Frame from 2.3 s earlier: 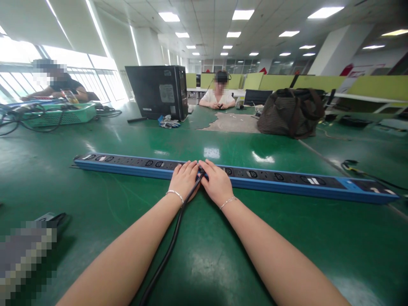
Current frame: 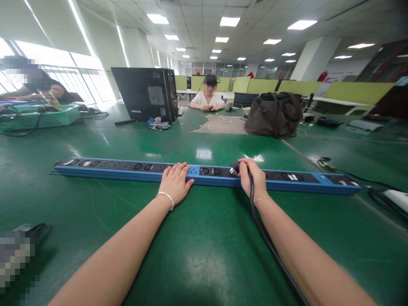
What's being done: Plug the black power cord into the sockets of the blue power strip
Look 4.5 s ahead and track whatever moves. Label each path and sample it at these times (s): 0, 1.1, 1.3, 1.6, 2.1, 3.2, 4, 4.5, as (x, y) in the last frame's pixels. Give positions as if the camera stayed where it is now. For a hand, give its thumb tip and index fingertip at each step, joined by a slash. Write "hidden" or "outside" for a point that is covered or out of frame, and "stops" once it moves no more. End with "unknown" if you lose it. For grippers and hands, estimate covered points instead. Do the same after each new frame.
black power cord with plug: (254, 209) (229, 213) (227, 213) (230, 216) (229, 216) (228, 214) (231, 215) (261, 208)
right hand: (242, 163)/(238, 161) (227, 167)/(227, 170) (227, 168)/(226, 170) (229, 168)/(227, 168) (229, 171)/(227, 170) (228, 172)/(226, 168) (228, 173)/(228, 167) (258, 157)/(258, 153)

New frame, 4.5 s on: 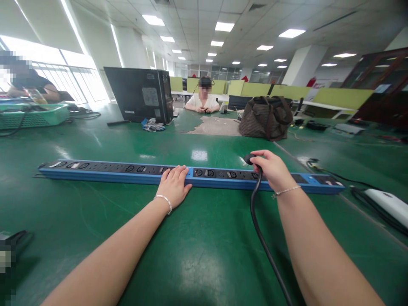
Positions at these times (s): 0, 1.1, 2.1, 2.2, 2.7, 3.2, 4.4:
black power cord with plug: (252, 209) (280, 221) stops
right hand: (250, 159)/(250, 155) (266, 173)/(266, 173) stops

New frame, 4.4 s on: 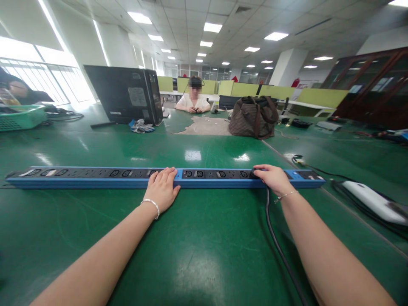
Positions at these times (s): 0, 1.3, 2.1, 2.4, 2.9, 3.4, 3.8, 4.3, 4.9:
black power cord with plug: (268, 218) (305, 225) (310, 224) (307, 224) (307, 225) (318, 272) (318, 256) (314, 245) (317, 229)
right hand: (253, 172)/(253, 169) (290, 169)/(290, 169) (291, 169)/(291, 169) (286, 170)/(286, 171) (286, 171)/(286, 172) (287, 171)/(288, 171) (286, 170)/(293, 176) (288, 170)/(296, 176) (312, 169)/(311, 172)

